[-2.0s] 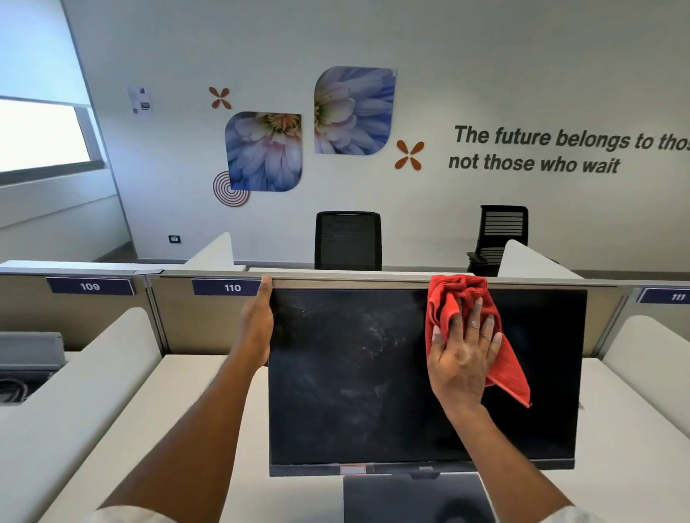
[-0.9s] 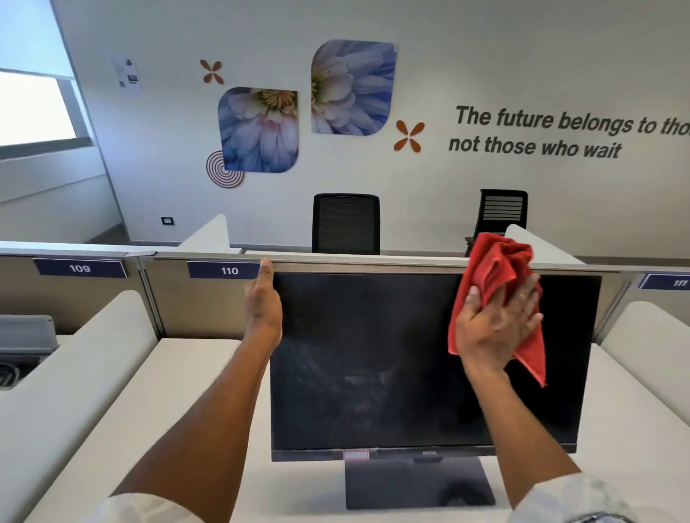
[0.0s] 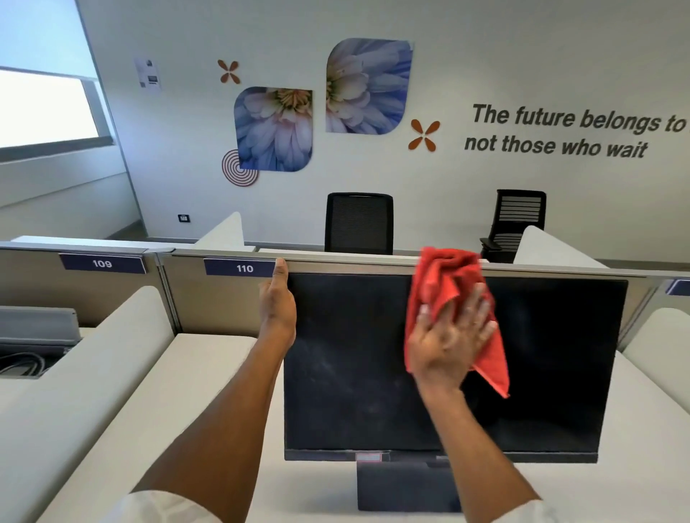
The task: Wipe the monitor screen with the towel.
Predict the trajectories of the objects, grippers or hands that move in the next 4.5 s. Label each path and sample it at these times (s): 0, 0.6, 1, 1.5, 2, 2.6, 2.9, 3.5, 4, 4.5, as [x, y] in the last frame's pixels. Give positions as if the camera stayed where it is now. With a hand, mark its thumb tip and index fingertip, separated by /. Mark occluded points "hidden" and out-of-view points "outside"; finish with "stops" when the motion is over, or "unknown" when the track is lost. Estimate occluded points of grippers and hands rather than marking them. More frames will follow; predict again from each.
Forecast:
red towel: [455, 307] [389, 292] [368, 290] [396, 293] [330, 325] [331, 396] [333, 306] [335, 371] [397, 327] [494, 339]
left hand: [278, 260]/[289, 281] [280, 259]/[293, 272] [283, 258]/[303, 267] [283, 264]/[309, 270] [278, 263]/[313, 283] [286, 266]/[308, 273] [292, 266]/[312, 286] [279, 271]/[310, 289] [292, 265]/[308, 278] [291, 266]/[304, 279]
right hand: [428, 307]/[449, 298] [354, 299]/[369, 274] [340, 300]/[344, 270] [361, 300]/[378, 275] [294, 349]/[292, 313] [309, 424]/[299, 390] [299, 329]/[294, 293] [301, 394]/[303, 357] [364, 334]/[378, 304] [462, 324]/[491, 317]

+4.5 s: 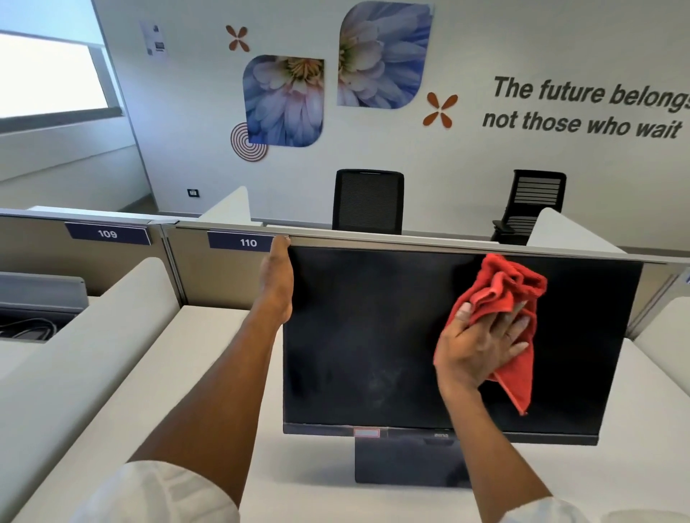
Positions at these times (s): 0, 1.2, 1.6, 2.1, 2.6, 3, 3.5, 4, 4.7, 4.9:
red towel: [499, 321] [326, 371] [412, 351] [478, 374] [324, 400] [342, 425] [473, 439] [476, 434] [342, 440] [341, 439]
left hand: [290, 239]/[305, 253] [291, 235]/[306, 248] [288, 234]/[302, 248] [286, 235]/[299, 251] [286, 236]/[300, 252] [285, 236]/[297, 254] [287, 233]/[300, 250] [286, 235]/[302, 255] [286, 402]/[314, 406] [284, 405]/[310, 410]
right hand: [466, 305]/[497, 298] [296, 392]/[294, 357] [377, 355]/[398, 333] [443, 362]/[474, 354] [294, 429]/[296, 387] [327, 456]/[318, 422] [454, 462]/[459, 440] [462, 447]/[480, 434] [313, 460]/[307, 432] [310, 454]/[302, 430]

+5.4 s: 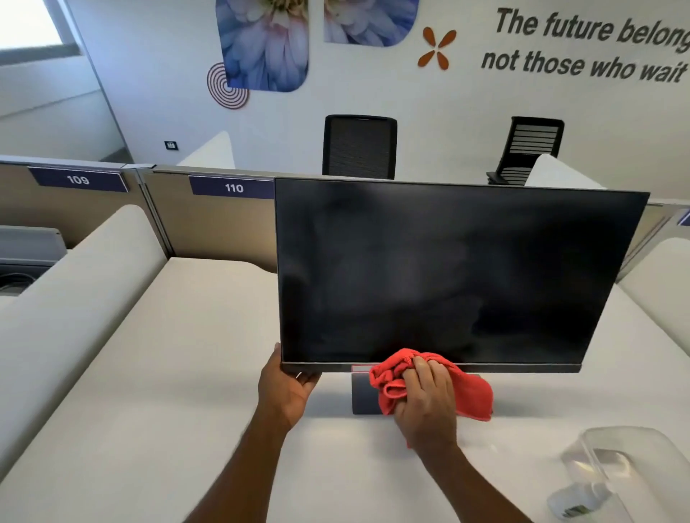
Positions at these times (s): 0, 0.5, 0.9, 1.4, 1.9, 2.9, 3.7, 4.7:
red towel: [429, 383] [392, 368] [469, 355] [467, 359] [415, 361] [327, 380] [302, 388] [496, 375]
left hand: [284, 347]/[298, 340] [279, 347]/[305, 342] [279, 349]/[303, 342] [281, 348]/[302, 341] [283, 349]/[305, 342] [324, 369]/[328, 383] [294, 369]/[301, 378] [338, 364]/[371, 355]
right hand: [404, 380]/[408, 371] [395, 377]/[394, 355] [452, 352]/[485, 356] [462, 364]/[477, 353] [398, 370]/[414, 351] [343, 360]/[332, 371] [314, 366]/[305, 373] [487, 381]/[499, 366]

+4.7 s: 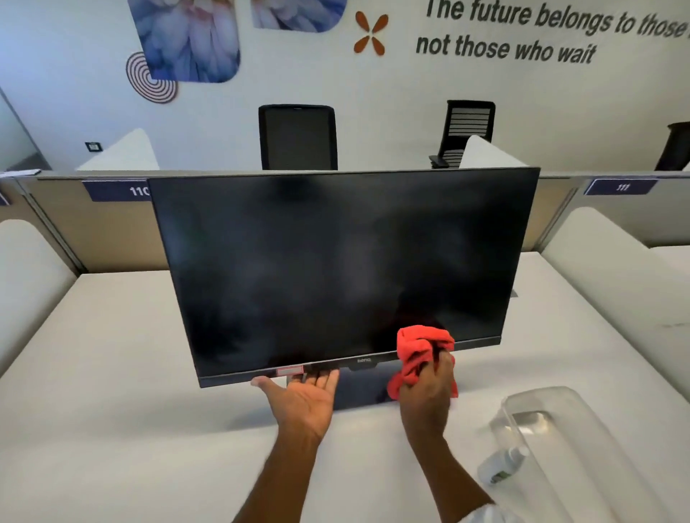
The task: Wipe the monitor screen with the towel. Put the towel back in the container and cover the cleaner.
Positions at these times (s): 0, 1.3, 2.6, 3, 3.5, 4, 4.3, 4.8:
red towel: [424, 358] [468, 343] [420, 393] [457, 379] [487, 374] [598, 394] [623, 455] [575, 469]
left hand: [262, 370]/[303, 355] [264, 371]/[301, 359] [427, 373]/[410, 359] [436, 355]/[439, 353] [470, 360]/[455, 346] [553, 389]/[546, 378] [594, 450]/[584, 436] [575, 462]/[543, 447]
right hand: [415, 365]/[426, 349] [470, 338]/[472, 339] [414, 373]/[400, 360] [454, 343]/[441, 348] [471, 351]/[462, 339] [580, 377]/[560, 361] [604, 432]/[582, 418] [572, 457]/[556, 458]

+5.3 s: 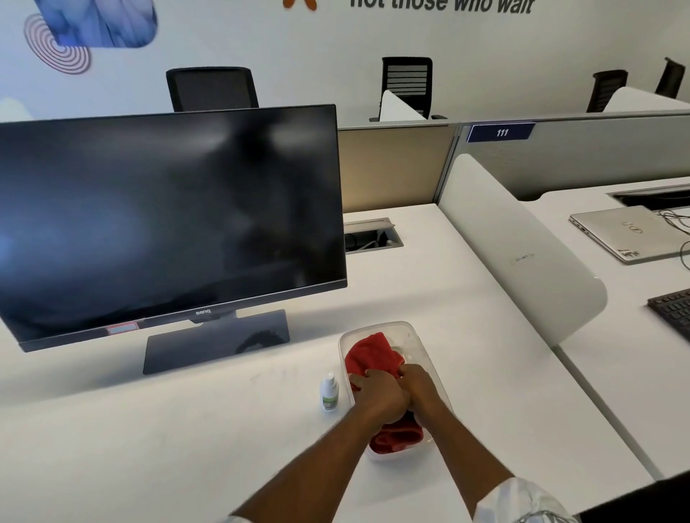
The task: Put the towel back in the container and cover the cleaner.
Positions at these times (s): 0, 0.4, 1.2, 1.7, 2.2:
small white cleaner spray bottle: [329, 393] [327, 389] [325, 382] [395, 311] [402, 334]
small clear bottle cap: hidden [397, 346] [334, 370] [411, 299] [410, 319]
left hand: [397, 389]/[361, 367] [343, 323]/[356, 310] [335, 385]/[328, 365] [399, 306]/[399, 304] [406, 320]/[403, 329]
right hand: [391, 378]/[391, 382] [390, 345]/[386, 335] [320, 367]/[319, 359] [398, 297]/[395, 295] [409, 321]/[406, 322]

